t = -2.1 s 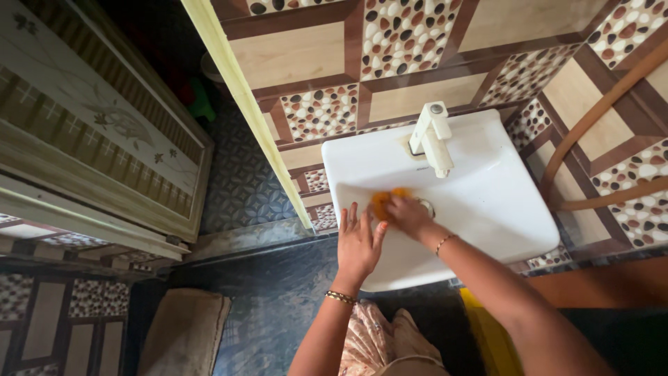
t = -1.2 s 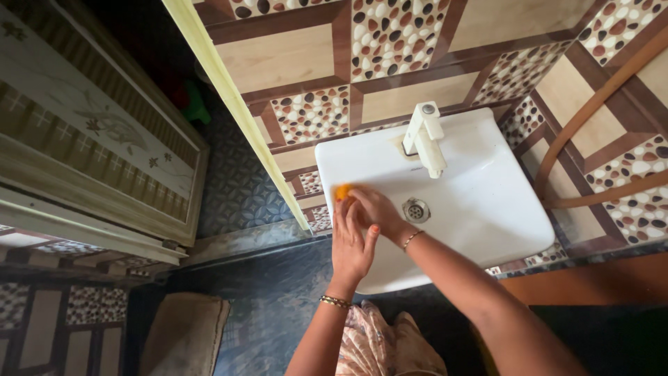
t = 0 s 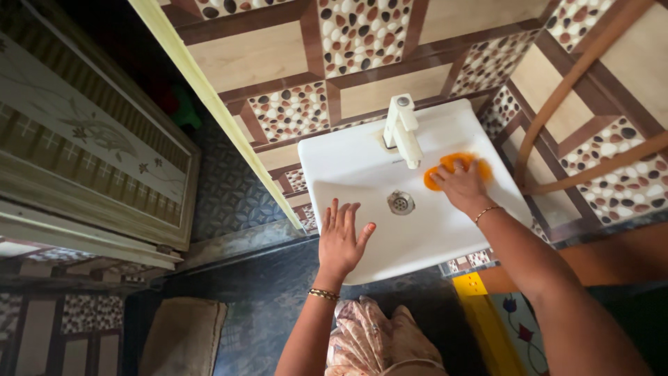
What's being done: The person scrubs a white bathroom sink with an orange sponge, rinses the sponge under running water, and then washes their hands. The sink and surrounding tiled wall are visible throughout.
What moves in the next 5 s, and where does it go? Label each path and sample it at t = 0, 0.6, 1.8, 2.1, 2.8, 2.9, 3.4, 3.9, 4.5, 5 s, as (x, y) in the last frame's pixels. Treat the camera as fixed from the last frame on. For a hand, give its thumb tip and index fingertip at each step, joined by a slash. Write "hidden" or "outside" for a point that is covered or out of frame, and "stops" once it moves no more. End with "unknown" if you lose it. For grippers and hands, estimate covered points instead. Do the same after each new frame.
orange scrubbing sponge: (456, 169) (478, 162) (476, 163) (474, 165) (336, 191) (377, 194) (404, 220) (471, 212) (459, 213) (402, 203)
left hand: (374, 225)/(355, 204) (373, 223)/(355, 207) (365, 220)/(351, 210) (366, 219)/(352, 211) (363, 221)/(345, 201) (362, 221)/(345, 201) (360, 219)/(346, 202) stops
right hand: (447, 186)/(433, 175) (469, 172)/(473, 156) (465, 177)/(468, 165) (459, 174)/(464, 164) (342, 213)/(334, 202) (379, 209)/(368, 200) (406, 238)/(406, 229) (461, 231)/(466, 219) (450, 227)/(445, 217) (403, 219)/(398, 198)

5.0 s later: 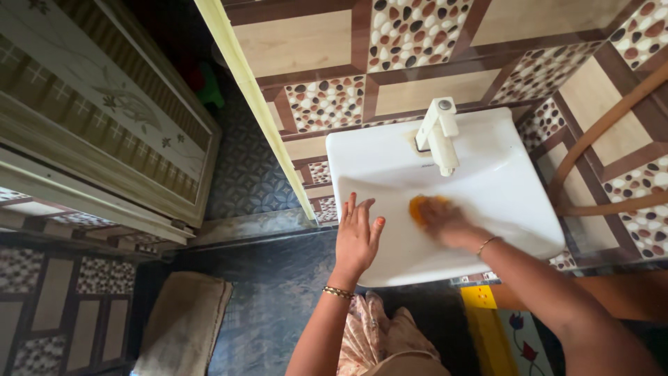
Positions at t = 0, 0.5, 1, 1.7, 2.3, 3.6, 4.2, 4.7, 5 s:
orange scrubbing sponge: (427, 209) (385, 196) (366, 194) (392, 206) (516, 206) (430, 204) (446, 213) (487, 201) (420, 219)
left hand: (383, 219)/(371, 201) (383, 219)/(367, 194) (387, 224)/(373, 197) (383, 220)/(370, 198) (392, 224)/(378, 213) (388, 221)/(377, 212) (390, 222)/(379, 215) (394, 221)/(386, 210) (433, 153)/(452, 133)
right hand: (426, 225)/(423, 203) (384, 224)/(380, 203) (364, 228)/(359, 206) (387, 226)/(389, 200) (506, 221)/(498, 200) (413, 223)/(414, 198) (431, 231)/(427, 209) (456, 228)/(454, 202) (405, 246)/(399, 224)

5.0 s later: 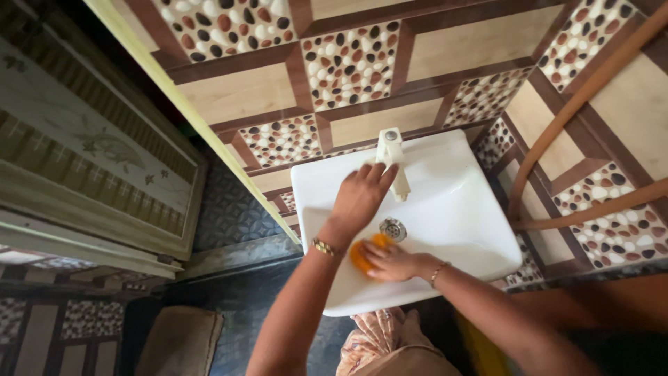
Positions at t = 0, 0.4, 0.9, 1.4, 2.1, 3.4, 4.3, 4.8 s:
orange scrubbing sponge: (369, 252) (420, 216) (400, 221) (415, 223) (415, 223) (415, 223) (415, 223) (410, 224)
white faucet lever handle: (394, 150) (387, 139) (407, 129) (411, 128) (408, 134) stops
left hand: (377, 188)/(391, 168) (393, 161)/(407, 144) (420, 135)/(412, 132) (423, 132)/(411, 130) (373, 195)/(379, 199) (391, 221)/(388, 216) (418, 209)/(420, 225) (416, 253)/(404, 213)
right hand: (374, 273)/(369, 251) (409, 247)/(402, 220) (393, 241)/(385, 227) (383, 195)/(385, 207) (406, 201)/(408, 210) (410, 190)/(402, 190) (410, 156)/(402, 158) (467, 141)/(459, 142)

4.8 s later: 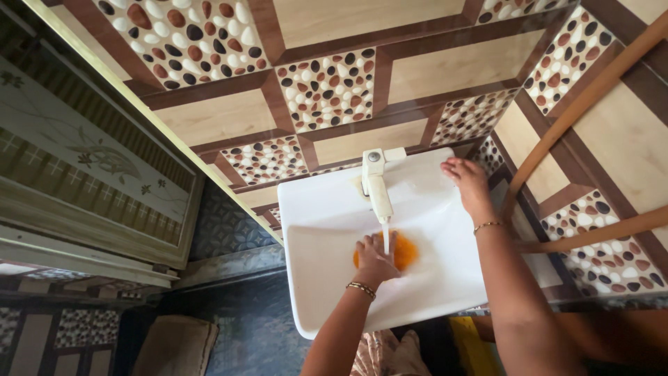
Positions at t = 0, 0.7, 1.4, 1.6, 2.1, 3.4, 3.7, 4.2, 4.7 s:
orange scrubbing sponge: (388, 252) (366, 279) (397, 258) (392, 261) (376, 260) (382, 254) (366, 251) (371, 253) (416, 232)
left hand: (402, 272)/(392, 231) (384, 267)/(367, 243) (406, 265)/(388, 224) (404, 262)/(383, 227) (381, 256)/(377, 240) (379, 261)/(372, 238) (368, 260)/(359, 238) (374, 257)/(366, 240) (394, 237)/(395, 224)
right hand: (456, 160)/(448, 160) (378, 231)/(379, 239) (478, 204)/(478, 210) (447, 224)/(445, 231) (388, 251)/(386, 224) (396, 255)/(390, 235) (386, 254)/(375, 230) (394, 252)/(387, 231) (433, 232)/(427, 211)

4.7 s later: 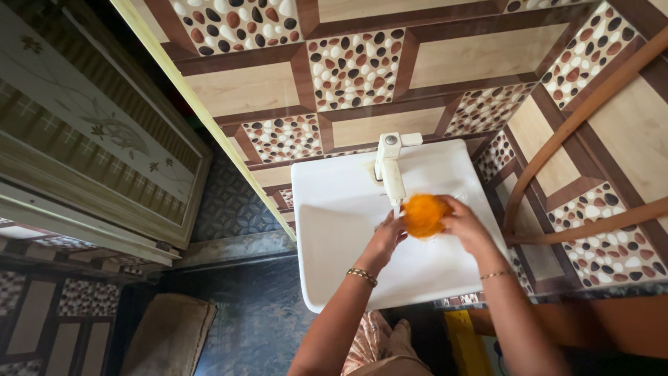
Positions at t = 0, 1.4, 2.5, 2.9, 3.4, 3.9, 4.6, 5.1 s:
orange scrubbing sponge: (425, 215) (424, 148) stops
left hand: (402, 221)/(403, 209) (400, 230)/(403, 235) (364, 253)/(365, 253) (360, 254)/(361, 253) (355, 248)/(352, 249) (351, 244)/(349, 248) (299, 237)/(293, 231) (279, 205)/(278, 205)
right hand: (440, 219)/(435, 199) (446, 153)/(451, 136) (392, 214)/(391, 220) (392, 184)/(391, 190) (408, 207)/(403, 213) (383, 221)/(384, 227) (299, 193)/(300, 178) (323, 193)/(338, 178)

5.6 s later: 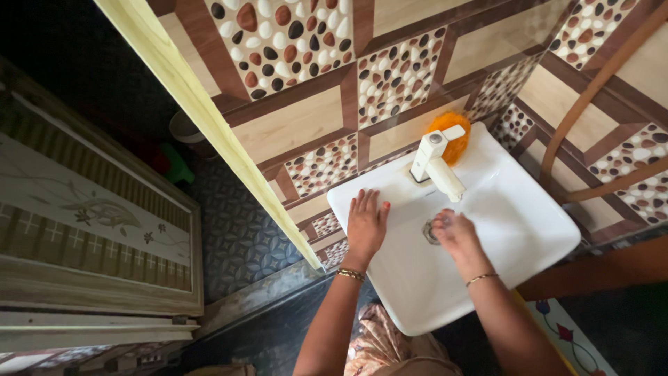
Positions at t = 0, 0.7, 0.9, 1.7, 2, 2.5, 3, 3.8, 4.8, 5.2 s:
left hand: (387, 204)/(376, 191) (366, 201)/(358, 182) (365, 201)/(358, 183) (366, 200)/(366, 186) (365, 201)/(367, 188) (359, 199)/(363, 186) (365, 199)/(367, 186) (389, 207)/(386, 193) (393, 204)/(386, 189) (393, 202)/(388, 188)
right hand: (441, 210)/(442, 214) (379, 200)/(393, 183) (370, 195)/(388, 172) (455, 206)/(444, 207) (459, 200)/(447, 199) (454, 206)/(449, 206) (452, 210)/(445, 211) (465, 182)/(459, 176) (518, 179)/(515, 189) (505, 211)/(500, 219)

